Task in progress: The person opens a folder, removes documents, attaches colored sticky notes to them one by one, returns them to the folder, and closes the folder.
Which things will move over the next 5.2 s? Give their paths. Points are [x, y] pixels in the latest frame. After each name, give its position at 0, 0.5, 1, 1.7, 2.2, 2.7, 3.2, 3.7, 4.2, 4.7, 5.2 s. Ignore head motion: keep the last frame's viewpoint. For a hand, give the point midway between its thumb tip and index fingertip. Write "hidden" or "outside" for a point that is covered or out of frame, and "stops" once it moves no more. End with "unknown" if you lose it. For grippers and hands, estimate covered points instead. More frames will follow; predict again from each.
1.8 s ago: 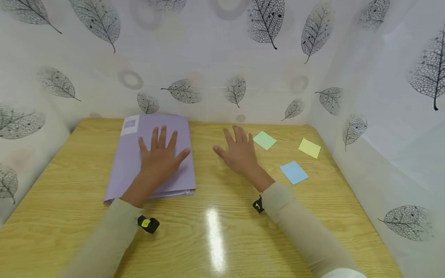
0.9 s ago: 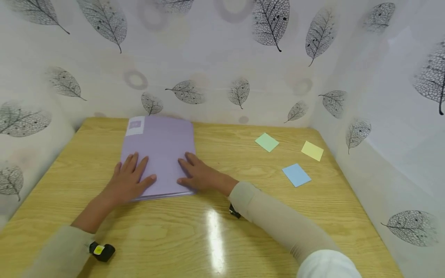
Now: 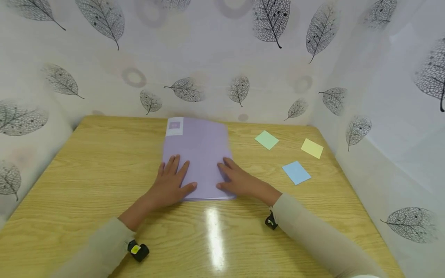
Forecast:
purple folder: [198, 158] [214, 159] [217, 158] [218, 158] [219, 156] [221, 152] [212, 147] [179, 161] [179, 156] [172, 158] [168, 160]
left hand: [191, 174] [208, 173] [214, 178] [214, 184] [215, 184] [211, 183] [194, 177] [172, 174] [149, 175] [112, 176] [103, 186]
right hand: [217, 174] [234, 175] [236, 175] [242, 172] [257, 159] [241, 172] [237, 173] stops

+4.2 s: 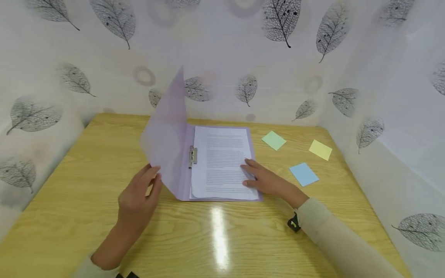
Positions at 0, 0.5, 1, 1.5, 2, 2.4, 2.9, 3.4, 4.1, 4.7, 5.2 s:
purple folder: [186, 154] [179, 156] [176, 158] [175, 160] [177, 149] [177, 149] [178, 147] [178, 144] [177, 163] stops
left hand: [156, 172] [121, 172] [112, 182] [150, 180] [186, 165] [189, 164] [188, 166] [188, 159] [188, 147] [191, 140] [192, 137]

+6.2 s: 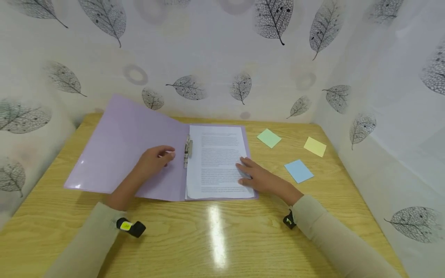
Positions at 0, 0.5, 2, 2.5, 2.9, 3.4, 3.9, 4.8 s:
purple folder: [175, 158] [175, 158] [169, 158] [169, 159] [160, 155] [122, 155] [99, 148] [83, 144]
stack of printed documents: [218, 161] [218, 161] [218, 161] [221, 163] [223, 165] [227, 166] stops
left hand: [174, 151] [151, 175] [141, 180] [139, 178] [118, 174] [73, 172] [41, 162] [12, 159]

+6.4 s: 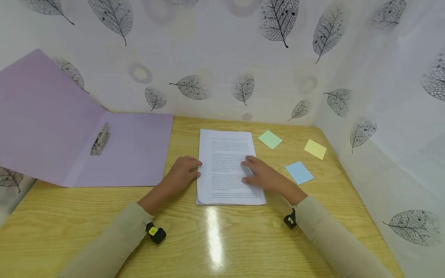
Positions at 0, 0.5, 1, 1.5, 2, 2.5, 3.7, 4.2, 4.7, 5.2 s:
blue sticky note pad: [299, 172] [299, 172] [299, 172] [296, 171] [296, 170] [286, 170] [225, 148] [228, 153] [225, 164] [226, 165]
left hand: [201, 169] [198, 172] [197, 174] [198, 174] [198, 174] [200, 172] [213, 142] [217, 147] [218, 151] [219, 151]
right hand: [243, 171] [245, 172] [260, 165] [295, 166] [295, 165] [290, 158] [230, 151] [236, 153] [227, 157] [228, 157]

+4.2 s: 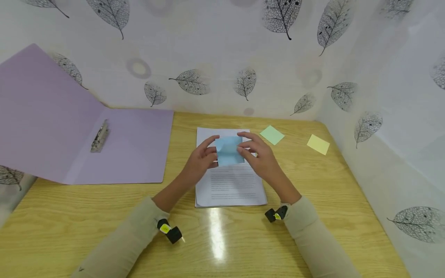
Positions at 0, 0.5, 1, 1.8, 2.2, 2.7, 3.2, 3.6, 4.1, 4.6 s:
blue sticky note pad: [229, 151] [226, 161] [227, 163] [223, 155] [220, 153] [169, 169] [142, 201] [137, 203] stops
single blue sticky note: hidden [227, 148] [229, 154] [241, 145] [245, 140] [252, 136] [251, 135] [249, 135] stops
left hand: [218, 143] [219, 148] [219, 148] [215, 144] [209, 144] [159, 160] [134, 187] [129, 191] [148, 165] [230, 137]
right hand: [237, 150] [228, 154] [229, 154] [248, 141] [255, 137] [263, 134] [262, 133] [259, 134] stops

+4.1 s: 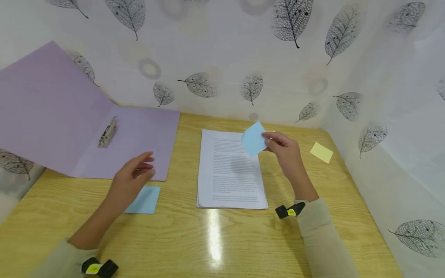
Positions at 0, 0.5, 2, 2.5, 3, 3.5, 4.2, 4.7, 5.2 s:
single blue sticky note: [254, 139] [253, 138] [247, 149] [230, 168] [216, 185] stops
left hand: [154, 162] [236, 139] [238, 137] [220, 156] [207, 172] [206, 175] [208, 175] [206, 173] [205, 169]
right hand: [264, 138] [262, 137] [257, 140] [240, 158] [225, 175] [224, 175] [221, 175] [232, 173] [254, 171]

